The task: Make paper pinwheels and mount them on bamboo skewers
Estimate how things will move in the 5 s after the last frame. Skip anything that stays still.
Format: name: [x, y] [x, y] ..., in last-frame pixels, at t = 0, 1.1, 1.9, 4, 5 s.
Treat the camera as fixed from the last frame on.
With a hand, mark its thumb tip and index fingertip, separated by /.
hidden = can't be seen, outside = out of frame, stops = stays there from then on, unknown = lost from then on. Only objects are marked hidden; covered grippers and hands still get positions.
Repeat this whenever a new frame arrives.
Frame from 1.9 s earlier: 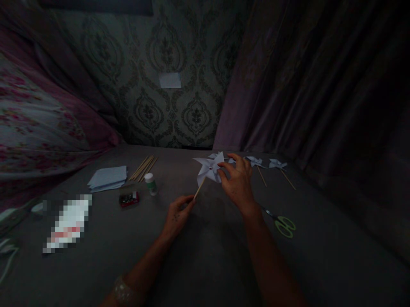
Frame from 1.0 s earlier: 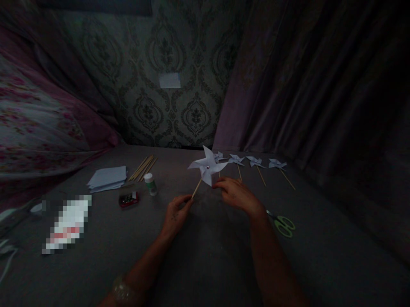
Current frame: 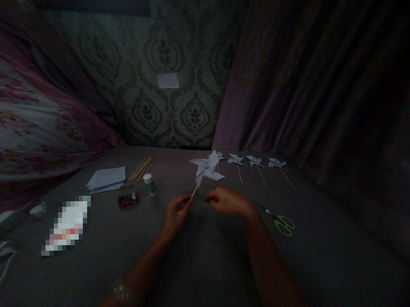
white paper pinwheel on a skewer: [206, 170] [175, 163] [177, 165] [195, 157] [196, 157]
left hand: [193, 200]/[194, 198] [186, 193]/[185, 192] [186, 192]/[186, 194] [182, 192]/[183, 191] [182, 193]/[183, 192]
right hand: [212, 202]/[203, 203] [185, 206]/[185, 208] [185, 204]/[183, 205] [191, 172]/[194, 172] [190, 177]/[189, 177]

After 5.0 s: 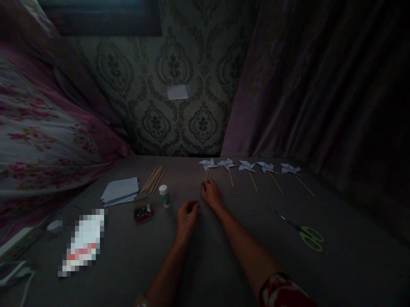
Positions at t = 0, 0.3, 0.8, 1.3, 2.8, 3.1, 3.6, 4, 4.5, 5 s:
left hand: [198, 204]/[199, 202] [198, 204]/[199, 202] [198, 204]/[199, 202] [198, 203]/[198, 202] [198, 203]/[198, 202] [199, 205]/[200, 203] [201, 208]/[203, 206] [200, 210]/[204, 207] [201, 216]/[206, 214] [187, 214]/[187, 222]
right hand: [203, 186]/[202, 185] [204, 186]/[202, 185] [204, 186]/[202, 185] [204, 185]/[202, 185] [204, 191]/[202, 185] [207, 197]/[204, 191] [215, 211]/[209, 207] [216, 215]/[210, 210] [218, 217]/[211, 211] [218, 218]/[211, 212]

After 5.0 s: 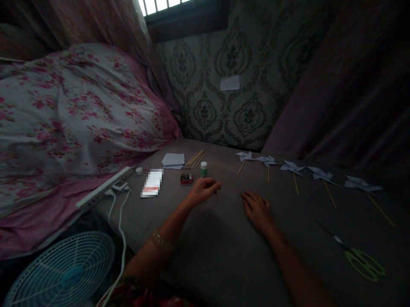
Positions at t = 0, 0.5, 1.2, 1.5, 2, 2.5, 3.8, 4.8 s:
left hand: [221, 184]/[219, 191] [178, 157]/[179, 159] [179, 161]/[177, 158] [183, 162]/[178, 161] stops

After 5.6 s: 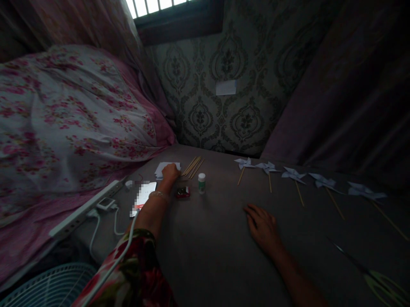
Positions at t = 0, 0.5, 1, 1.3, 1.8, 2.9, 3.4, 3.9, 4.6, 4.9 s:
white paper square: [168, 167] [168, 167] [168, 157] [175, 150] [224, 160] [262, 193] [265, 192] [262, 190] [251, 186] [247, 184]
green-handled scissors: [363, 270] [363, 270] [363, 270] [363, 270] [363, 270] [363, 270] [363, 270] [363, 270] [363, 270] [372, 268]
left hand: [177, 172]/[175, 169] [173, 171]/[171, 170] [167, 162]/[168, 161] [172, 158]/[174, 156] [219, 170]/[220, 170] [254, 205]/[254, 205] [251, 194]/[243, 193] [260, 204]/[256, 201] [251, 199]/[244, 201] [248, 199]/[242, 199]
right hand: [249, 216]/[243, 210] [249, 216]/[243, 209] [250, 216]/[243, 209] [251, 215]/[245, 212] [262, 210]/[252, 203] [264, 201]/[260, 204] [269, 200]/[265, 202] [262, 202]/[260, 202] [296, 217]/[298, 219] [374, 269]/[381, 273]

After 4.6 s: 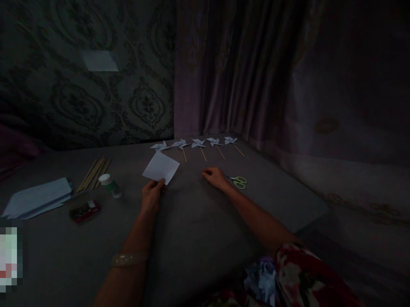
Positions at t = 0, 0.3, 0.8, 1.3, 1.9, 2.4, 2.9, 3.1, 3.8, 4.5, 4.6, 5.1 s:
white paper square: [161, 168] [157, 168] [149, 169] [148, 164] [146, 158] [157, 163] stops
green-handled scissors: [234, 180] [236, 180] [236, 182] [198, 171] [176, 185] [176, 188] stops
left hand: [167, 178]/[163, 184] [165, 180]/[162, 183] [159, 179]/[158, 183] [156, 174]/[155, 180] [154, 171]/[151, 176] [162, 174]/[161, 179] stops
right hand: [201, 174]/[202, 175] [235, 180]/[236, 180] [240, 187]/[242, 188] [196, 177]/[194, 176] [168, 190]/[175, 194] [168, 194]/[174, 198] stops

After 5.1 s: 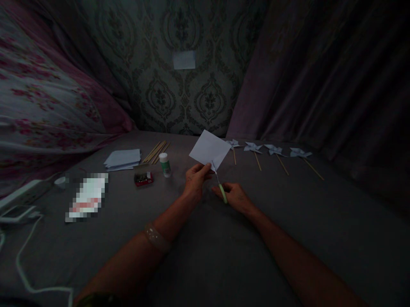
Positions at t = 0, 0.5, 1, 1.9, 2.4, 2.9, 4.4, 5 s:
white paper square: [210, 150] [212, 151] [212, 152] [212, 152] [203, 155] [221, 168] [225, 162] [210, 151]
green-handled scissors: [220, 186] [221, 186] [220, 185] [221, 185] [235, 176] [247, 170] [245, 172] [234, 175]
left hand: [213, 164]/[211, 168] [215, 165]/[212, 170] [215, 166]/[212, 169] [213, 165]/[211, 168] [206, 166]/[203, 164] [212, 169]/[209, 170] [228, 178]/[223, 179] [214, 166]/[210, 170]
right hand: [211, 188]/[220, 197] [211, 189]/[220, 196] [212, 188]/[221, 196] [211, 189]/[220, 197] [224, 175]/[227, 181] [236, 169]/[236, 173] [234, 169]/[236, 173] [225, 173]/[229, 181]

